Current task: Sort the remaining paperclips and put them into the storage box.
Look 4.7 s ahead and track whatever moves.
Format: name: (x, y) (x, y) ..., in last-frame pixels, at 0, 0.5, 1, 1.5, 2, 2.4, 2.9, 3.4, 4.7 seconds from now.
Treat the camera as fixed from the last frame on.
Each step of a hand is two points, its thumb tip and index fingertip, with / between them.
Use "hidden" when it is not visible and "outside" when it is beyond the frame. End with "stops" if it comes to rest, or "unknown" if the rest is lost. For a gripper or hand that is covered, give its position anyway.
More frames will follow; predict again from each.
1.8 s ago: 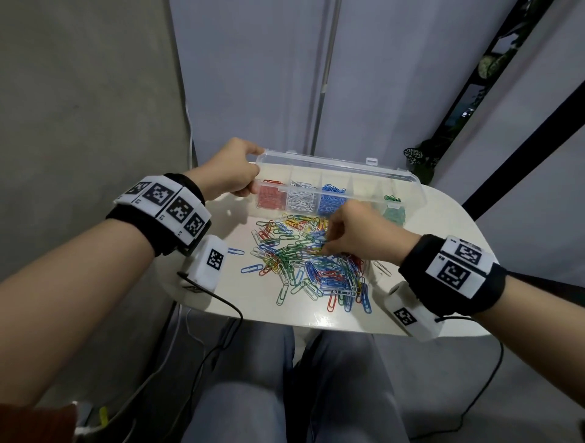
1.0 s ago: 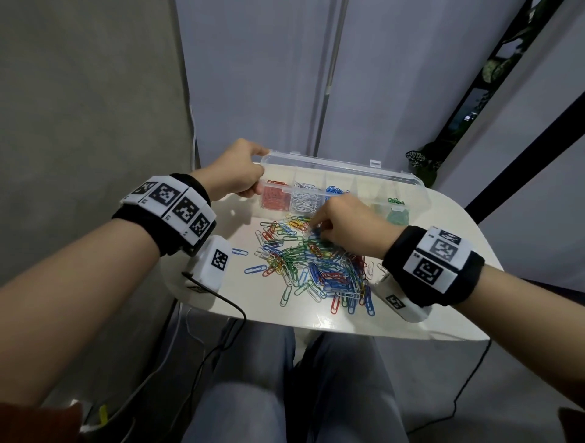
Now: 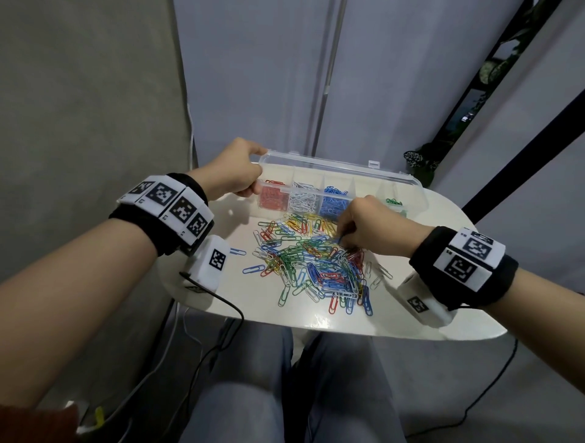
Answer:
blue paperclip: (339, 241) (344, 170) hidden hidden hidden hidden hidden hidden hidden
left hand: (253, 168)/(263, 149) (254, 168)/(262, 148) (253, 167)/(262, 148) (262, 165)/(264, 147) (263, 165)/(263, 147) (241, 172)/(236, 175) (270, 272)/(279, 228) (301, 250)/(312, 218) (259, 161)/(250, 155)
right hand: (341, 242)/(338, 239) (347, 180)/(354, 180) (348, 166)/(353, 170) (241, 249)/(236, 237) (249, 245)/(246, 250) (296, 242)/(296, 231) (348, 271)/(358, 261) (341, 277)/(329, 255) (392, 292)/(385, 276)

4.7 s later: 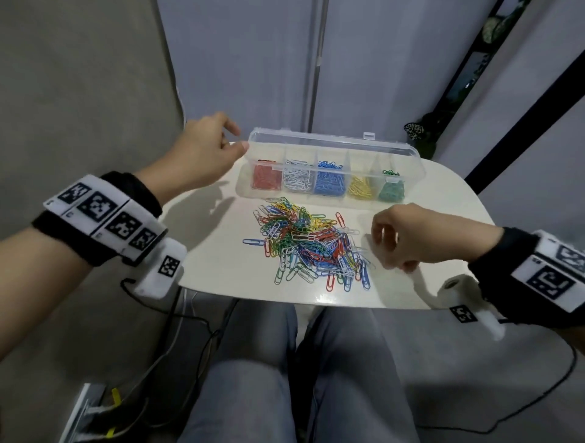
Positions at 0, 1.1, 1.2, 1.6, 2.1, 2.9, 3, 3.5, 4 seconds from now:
red paperclip: hidden (320, 226) (323, 213) (333, 186) (272, 156) hidden hidden hidden hidden
left hand: (247, 138)/(239, 133) (244, 142)/(254, 138) (244, 142)/(254, 137) (245, 141)/(254, 137) (247, 141)/(254, 130) stops
right hand: (390, 264)/(383, 248) (324, 229)/(324, 224) (327, 217)/(326, 214) (333, 193)/(335, 198) (270, 139)/(279, 142) (351, 214)/(335, 216) (361, 216)/(351, 222) (358, 226)/(349, 224) (354, 226)/(359, 225)

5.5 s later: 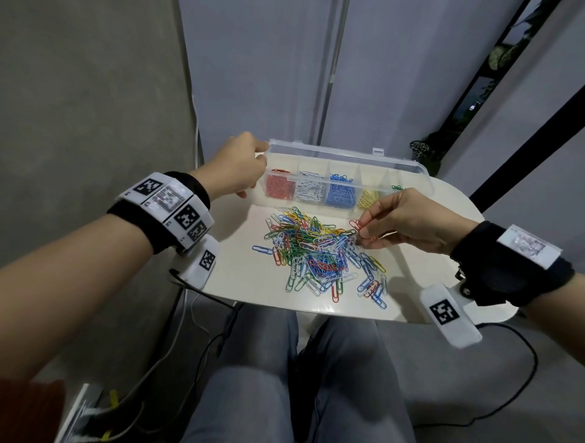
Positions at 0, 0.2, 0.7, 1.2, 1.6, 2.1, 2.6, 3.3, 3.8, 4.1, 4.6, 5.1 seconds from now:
red paperclip: (356, 225) (353, 226) (286, 158) hidden hidden hidden hidden hidden hidden hidden hidden hidden
red paperclip: hidden hidden hidden hidden hidden (368, 241) (366, 251) (363, 264) (360, 262) (360, 262) (356, 235) (289, 150)
right hand: (364, 238)/(361, 232) (366, 237)/(361, 229) (290, 160)/(295, 153) (346, 214)/(341, 207) (358, 246)/(351, 244) (373, 247)/(370, 241) (375, 288)/(363, 281) (375, 268)/(363, 261) (371, 263)/(371, 262) (373, 265)/(369, 266) (360, 243)/(364, 241) (287, 152)/(293, 147)

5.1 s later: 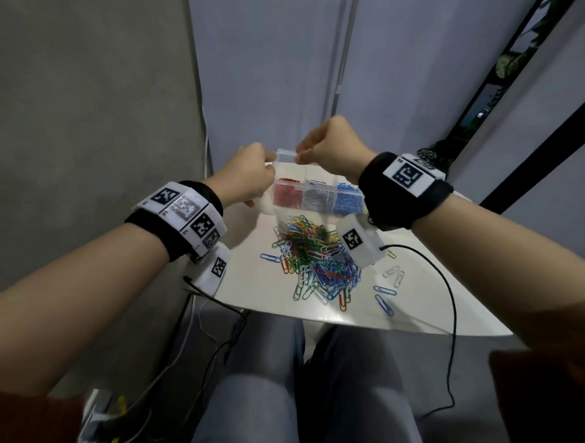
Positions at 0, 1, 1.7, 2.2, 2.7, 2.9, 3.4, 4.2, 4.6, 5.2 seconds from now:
red paperclip: (297, 160) (291, 179) stops
yellow paperclip: (390, 253) (390, 253) (387, 244) (385, 227) hidden hidden hidden hidden hidden hidden
yellow paperclip: hidden hidden hidden hidden hidden hidden (343, 239) (361, 222) (377, 184) hidden
right hand: (295, 161)/(300, 156) (335, 220)/(335, 222) (385, 247)/(391, 244) (391, 231)/(391, 230) (362, 190)/(358, 183) (351, 224)/(336, 225) (349, 239)/(347, 238) (371, 220)/(371, 222) (385, 183)/(391, 190) (345, 239)/(345, 235)

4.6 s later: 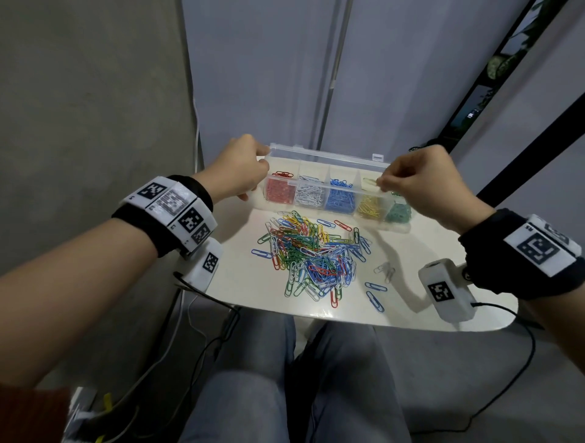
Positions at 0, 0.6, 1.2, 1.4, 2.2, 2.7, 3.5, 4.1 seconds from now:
right hand: (378, 180)/(384, 188) (337, 236)/(337, 232) (351, 234)/(350, 234) (339, 239)/(352, 239) (324, 227)/(311, 213) (331, 237)/(333, 236) (369, 180)/(372, 170) (343, 254)/(340, 247)

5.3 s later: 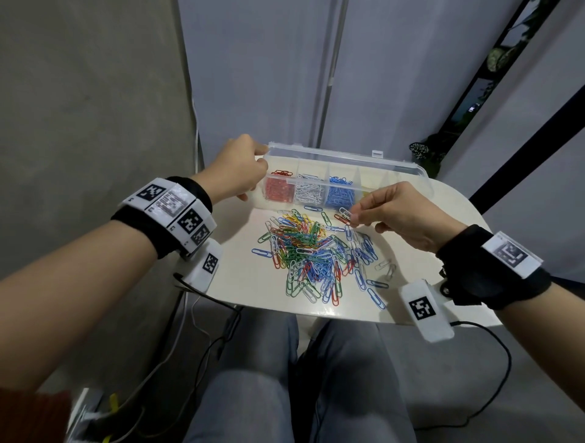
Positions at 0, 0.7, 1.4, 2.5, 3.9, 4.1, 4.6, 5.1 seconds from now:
blue paperclip: hidden hidden (361, 249) (343, 145) hidden hidden hidden hidden
green paperclip: hidden hidden hidden hidden hidden hidden (310, 238) (314, 217)
left hand: (259, 159)/(265, 144) (260, 158)/(264, 144) (260, 159)/(264, 144) (259, 157)/(264, 143) (281, 180)/(283, 172) (300, 229)/(304, 214) (303, 241)/(319, 237) (310, 218)/(313, 215)
right hand: (352, 223)/(351, 218) (330, 166)/(334, 160) (364, 255)/(370, 250) (343, 158)/(349, 158) (390, 189)/(403, 162) stops

